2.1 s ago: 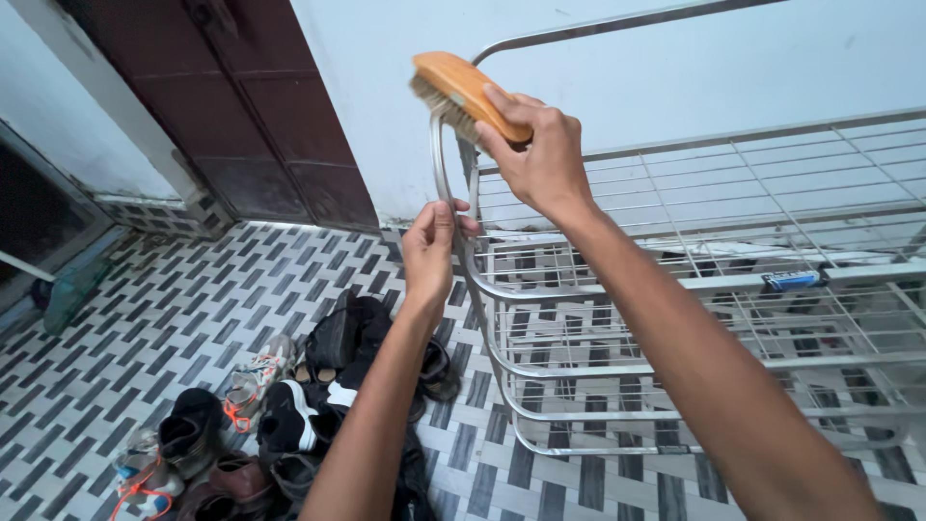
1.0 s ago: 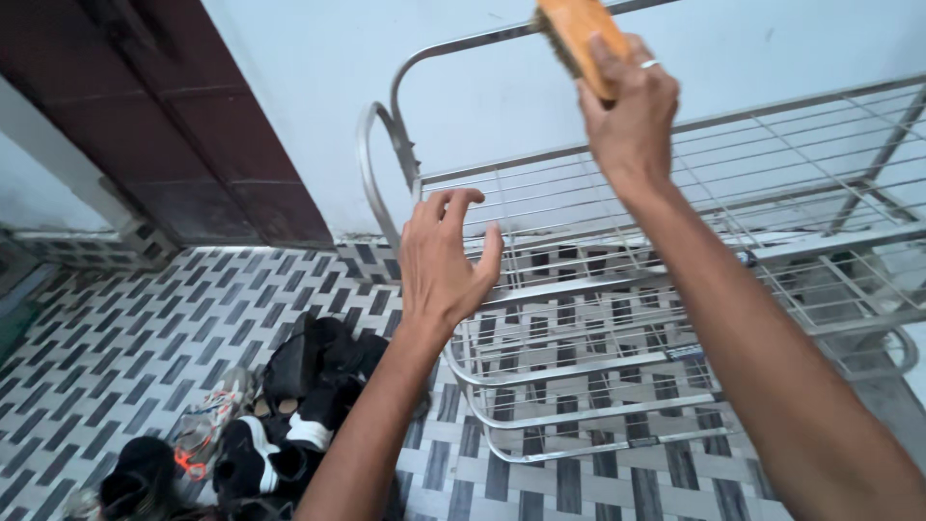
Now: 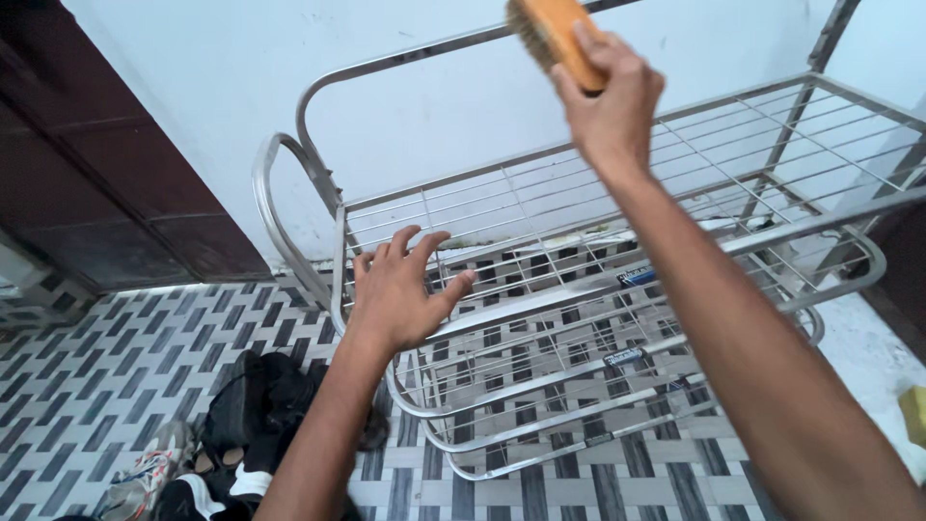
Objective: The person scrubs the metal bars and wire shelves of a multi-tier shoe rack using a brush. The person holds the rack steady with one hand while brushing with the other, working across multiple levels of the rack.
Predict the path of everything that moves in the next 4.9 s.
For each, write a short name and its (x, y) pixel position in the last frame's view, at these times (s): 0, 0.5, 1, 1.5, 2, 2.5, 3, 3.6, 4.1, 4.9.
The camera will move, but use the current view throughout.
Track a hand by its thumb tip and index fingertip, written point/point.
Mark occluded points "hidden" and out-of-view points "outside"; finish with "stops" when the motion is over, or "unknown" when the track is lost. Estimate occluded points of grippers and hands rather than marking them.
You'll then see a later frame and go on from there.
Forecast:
orange wooden scrub brush: (558, 36) (508, 35) (802, 17) (850, 85) (716, 114) (728, 86) (630, 128) (558, 144) (643, 108) (594, 137)
right hand: (556, 69)/(583, 23) (519, 81)/(533, 29) (788, 39)/(838, 11) (838, 107)/(878, 82) (714, 121)/(731, 97) (730, 88)/(753, 61) (641, 158)/(657, 119) (605, 157)/(572, 127) (704, 129)/(664, 89) (600, 163)/(607, 112)

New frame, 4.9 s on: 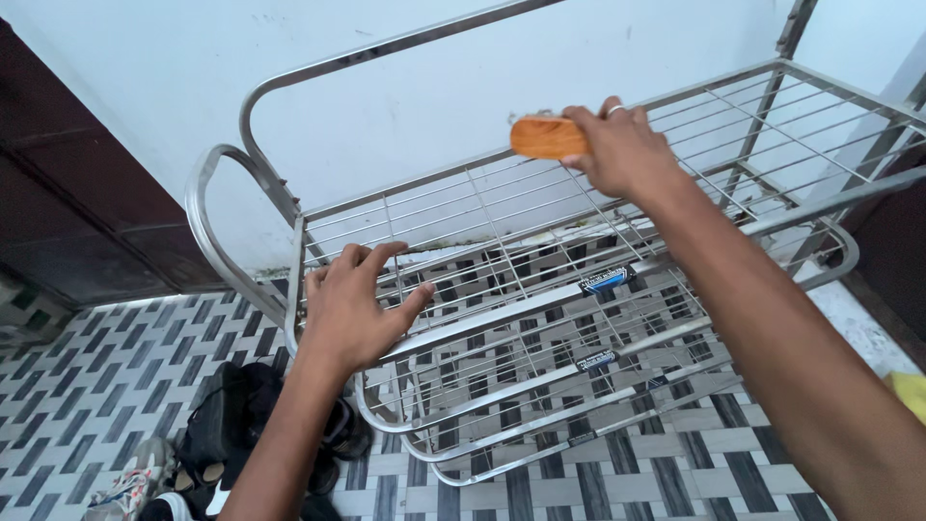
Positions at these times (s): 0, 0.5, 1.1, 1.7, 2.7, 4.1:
orange wooden scrub brush: (557, 137) (602, 101) (672, 81) (767, 57) (818, 60) (774, 90)
right hand: (564, 164)/(569, 112) (608, 104)/(641, 87) (672, 104)/(673, 76) (763, 85)/(769, 63) (818, 73)/(836, 53) (776, 106)/(793, 81)

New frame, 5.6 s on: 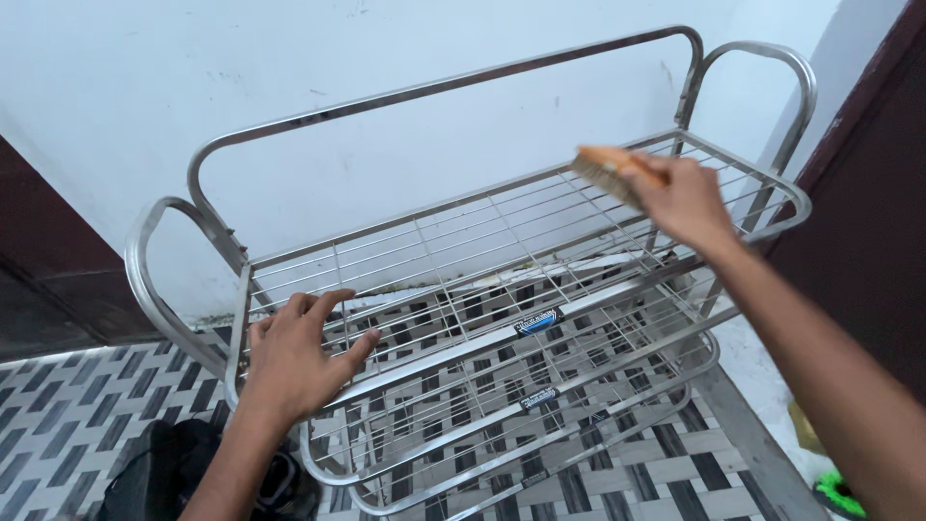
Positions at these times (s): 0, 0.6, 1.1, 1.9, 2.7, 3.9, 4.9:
orange wooden scrub brush: (616, 172) (662, 160) (582, 182) (680, 171) (782, 167) (510, 212) (396, 251)
left hand: (373, 337)/(347, 297) (374, 340)/(347, 297) (374, 340)/(347, 296) (374, 339)/(348, 295) (371, 337)/(343, 292) (279, 334)/(287, 295) (236, 353)/(239, 308)
right hand: (627, 175)/(634, 162) (665, 171)/(682, 147) (604, 177)/(608, 164) (680, 187)/(693, 169) (791, 186)/(814, 155) (503, 229)/(521, 188) (406, 275)/(404, 228)

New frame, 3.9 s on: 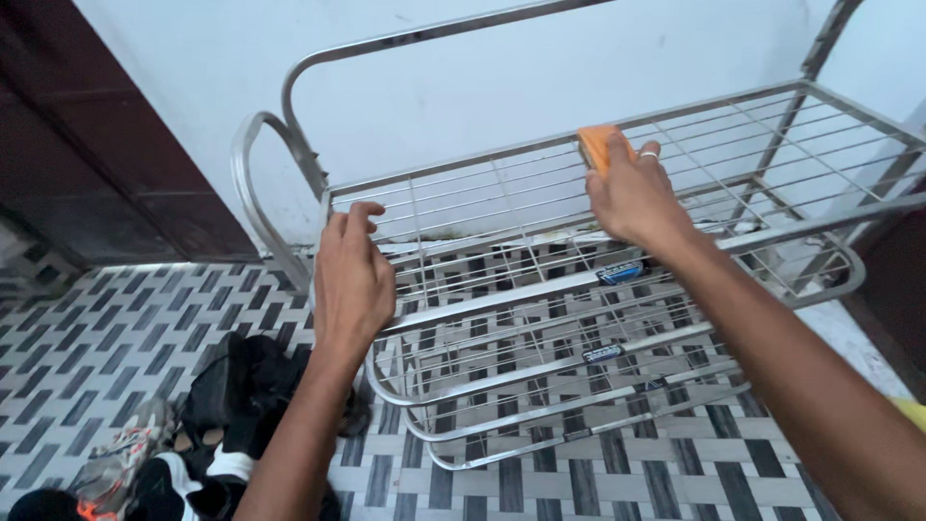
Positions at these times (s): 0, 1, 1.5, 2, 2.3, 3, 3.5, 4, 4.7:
orange wooden scrub brush: (603, 152) (481, 181) (457, 212) (451, 223) (459, 191) (483, 172) (491, 210) (456, 219) (507, 199)
left hand: (368, 247)/(377, 211) (329, 259)/(334, 217) (328, 258)/(329, 221) (325, 255)/(324, 220) (326, 250)/(327, 221) (329, 252)/(330, 222) (331, 254)/(334, 222) stops
right hand: (594, 169)/(619, 126) (489, 206)/(491, 159) (483, 220)/(466, 190) (466, 240)/(448, 205) (474, 213)/(453, 171) (495, 199)/(480, 165) (511, 223)/(486, 194) (471, 239)/(452, 203) (534, 210)/(514, 179)

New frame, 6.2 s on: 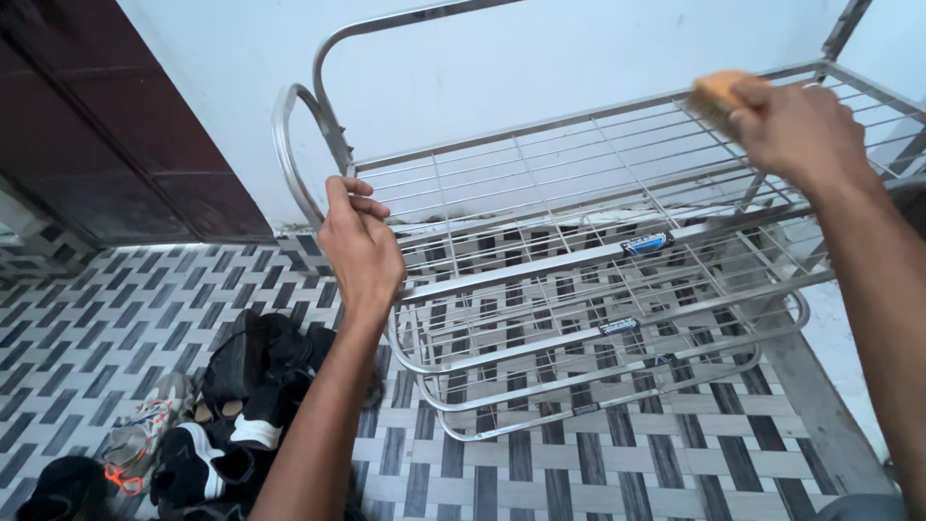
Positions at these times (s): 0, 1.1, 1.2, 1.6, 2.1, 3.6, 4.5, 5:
orange wooden scrub brush: (728, 103) (574, 91) (609, 94) (532, 135) (479, 124) (547, 253) (428, 242) (491, 186)
left hand: (360, 222)/(365, 195) (364, 224)/(368, 195) (363, 224)/(368, 197) (364, 225)/(369, 197) (360, 224)/(365, 195) (361, 219)/(365, 190) (350, 220)/(356, 189) (324, 192)/(348, 199)
right hand: (740, 121)/(739, 93) (585, 100)/(591, 76) (614, 101)/(629, 71) (534, 162)/(543, 136) (494, 140)/(500, 117) (567, 245)/(550, 247) (459, 232)/(444, 256) (518, 193)/(486, 196)

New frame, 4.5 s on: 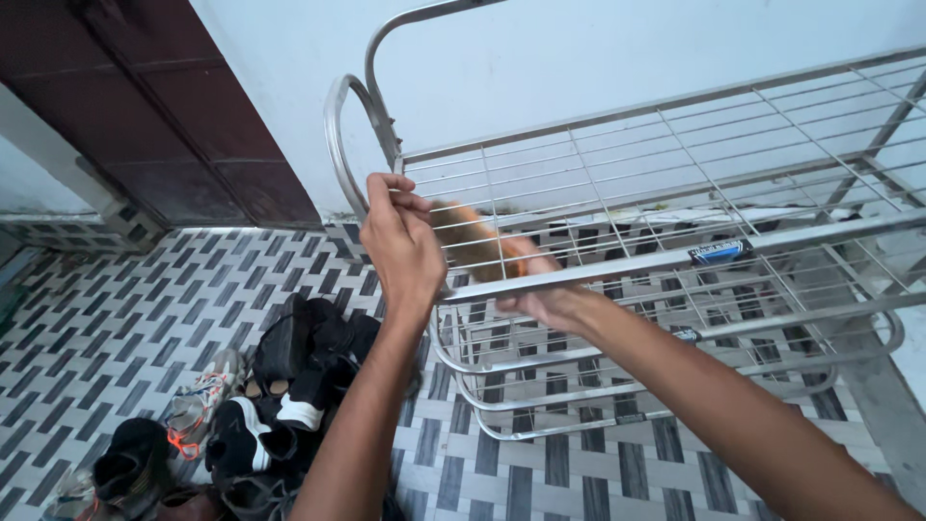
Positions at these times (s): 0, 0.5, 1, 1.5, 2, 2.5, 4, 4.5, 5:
orange wooden scrub brush: (475, 243) (544, 188) (470, 256) (520, 225) (477, 257) (660, 193) (794, 179) (746, 191) (826, 172)
left hand: (399, 220)/(407, 188) (376, 190)/(399, 198) (366, 209)/(324, 179) (454, 282)/(439, 239) (498, 263)/(479, 223) (482, 224)/(461, 208) (480, 230)/(457, 208) stops
right hand: (507, 234)/(490, 258) (572, 196)/(537, 198) (502, 245)/(481, 272) (551, 230)/(521, 237) (501, 249)/(489, 273) (684, 202)/(663, 214) (822, 193)/(771, 195) (782, 202)/(742, 211) (857, 179)/(816, 179)

